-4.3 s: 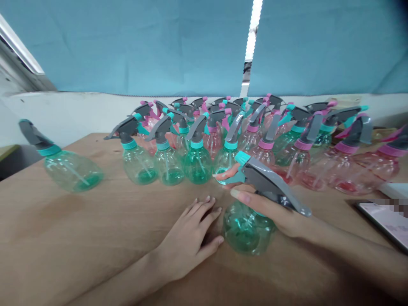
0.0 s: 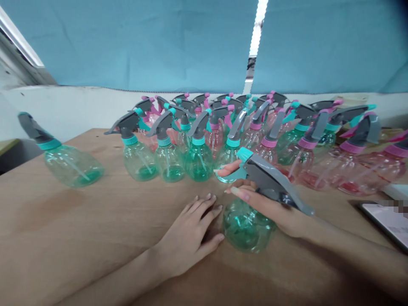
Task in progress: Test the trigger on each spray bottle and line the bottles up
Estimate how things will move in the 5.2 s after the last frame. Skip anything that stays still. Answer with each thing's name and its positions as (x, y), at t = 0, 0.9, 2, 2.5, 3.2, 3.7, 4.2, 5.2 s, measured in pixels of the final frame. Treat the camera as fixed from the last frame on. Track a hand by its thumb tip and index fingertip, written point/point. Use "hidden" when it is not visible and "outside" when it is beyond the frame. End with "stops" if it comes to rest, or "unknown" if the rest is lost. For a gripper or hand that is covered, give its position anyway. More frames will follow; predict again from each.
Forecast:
green spray bottle with grey trigger head: (252, 210) (252, 211) hidden (252, 206) (256, 207) (260, 208) (256, 211) (221, 237)
left hand: (222, 238)/(223, 210) (222, 237)/(222, 209) (222, 237)/(223, 210) (222, 237)/(222, 210) (222, 236)/(224, 209) (222, 237)/(223, 208) (223, 239)/(223, 206) (235, 260)/(223, 202)
right hand: (234, 193)/(225, 174) (239, 186)/(240, 192) unknown

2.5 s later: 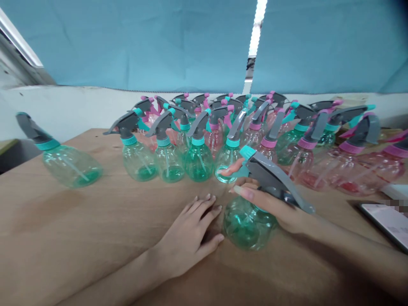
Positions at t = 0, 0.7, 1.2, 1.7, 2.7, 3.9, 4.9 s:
green spray bottle with grey trigger head: (252, 207) (255, 210) (258, 212) (253, 210) (235, 217) (83, 202) (99, 168)
green spray bottle with grey trigger head: (136, 155) (136, 155) (136, 155) (136, 155) (136, 155) (136, 155) (134, 163)
left hand: (221, 238)/(221, 210) (222, 237)/(223, 210) (222, 238)/(223, 208) (222, 239)/(223, 207) (234, 261)/(222, 202) (87, 213)/(76, 197) (101, 172)/(90, 164)
right hand: (234, 191)/(228, 178) (240, 187)/(236, 189) (243, 185)/(251, 199) (238, 193)/(230, 177) (222, 189)/(211, 171) (82, 170)/(103, 149) (78, 142)/(126, 138)

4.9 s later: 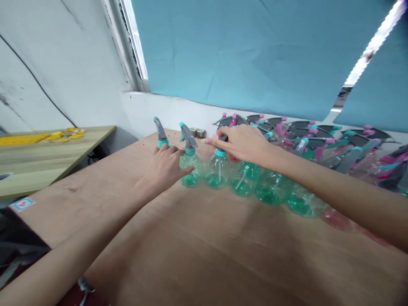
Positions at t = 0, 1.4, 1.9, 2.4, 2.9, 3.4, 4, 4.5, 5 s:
green spray bottle with grey trigger head: (218, 165) (231, 198) (284, 233) (357, 264) (379, 259) (380, 250) (382, 250) (378, 249) (379, 248)
left hand: (194, 166)/(186, 157) (224, 220)/(212, 182) (314, 292)/(287, 216) outside/(355, 240) (348, 305)/(319, 231) (333, 280)/(318, 235) (329, 277)/(317, 237) stops
right hand: (205, 142)/(222, 143) (240, 180)/(237, 181) (354, 278)/(330, 182) outside/(377, 226) (400, 225)/(376, 217) (396, 219)/(395, 222) (404, 220)/(381, 215) (395, 220)/(369, 207) (394, 219)/(372, 207)

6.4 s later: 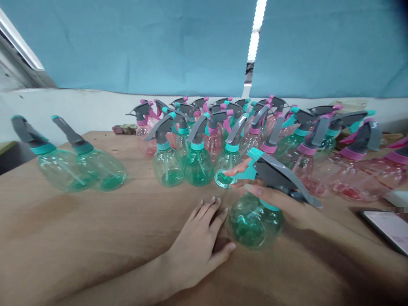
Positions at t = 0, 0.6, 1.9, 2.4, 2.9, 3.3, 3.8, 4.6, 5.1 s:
right hand: (246, 187)/(233, 178) (251, 186)/(246, 192) (246, 186)/(231, 168) (246, 188)/(231, 169) (245, 185)/(231, 170) (244, 184)/(233, 175) (246, 181)/(245, 186) (245, 183)/(234, 173) (245, 183)/(236, 175)

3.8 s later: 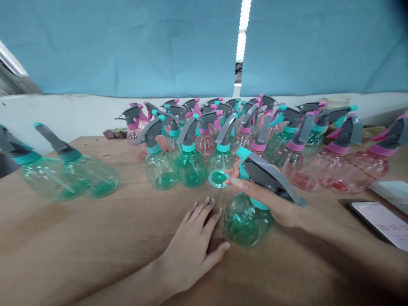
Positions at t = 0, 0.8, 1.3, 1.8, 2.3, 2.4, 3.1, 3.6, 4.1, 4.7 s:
right hand: (235, 182)/(234, 187) (233, 184)/(223, 174) (234, 184)/(225, 176) (234, 184)/(224, 175) (233, 184)/(224, 175) (235, 183)/(224, 175) (237, 182)/(238, 189) (232, 183)/(225, 172) (231, 187)/(224, 166) (230, 185)/(222, 168)

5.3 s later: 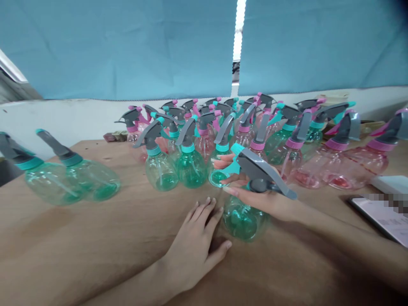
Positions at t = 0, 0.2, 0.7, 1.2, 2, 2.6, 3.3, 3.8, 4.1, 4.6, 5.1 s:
green spray bottle with grey trigger head: (248, 202) (247, 202) (250, 207) (240, 213) (113, 219) (121, 184) (125, 171) stops
green spray bottle with grey trigger head: (160, 164) (160, 164) (160, 164) (160, 164) (160, 164) (160, 164) (160, 164) (157, 168) (158, 170) (182, 224) (256, 224)
left hand: (229, 244)/(225, 213) (229, 244)/(225, 212) (229, 244)/(224, 213) (227, 250)/(222, 206) (127, 238)/(100, 201) (101, 225)/(90, 207) (107, 222)/(104, 208) (114, 225)/(118, 214) (129, 229)/(132, 217) (190, 261)/(177, 205) (272, 270)/(247, 202)
right hand: (225, 192)/(219, 165) (228, 188)/(221, 166) (233, 186)/(233, 186) (218, 199)/(211, 173) (79, 229)/(94, 204) (102, 179)/(116, 170) (114, 183)/(122, 162) (139, 176)/(164, 152) (142, 179)/(161, 152) (193, 269)/(176, 208) (262, 241)/(239, 170)

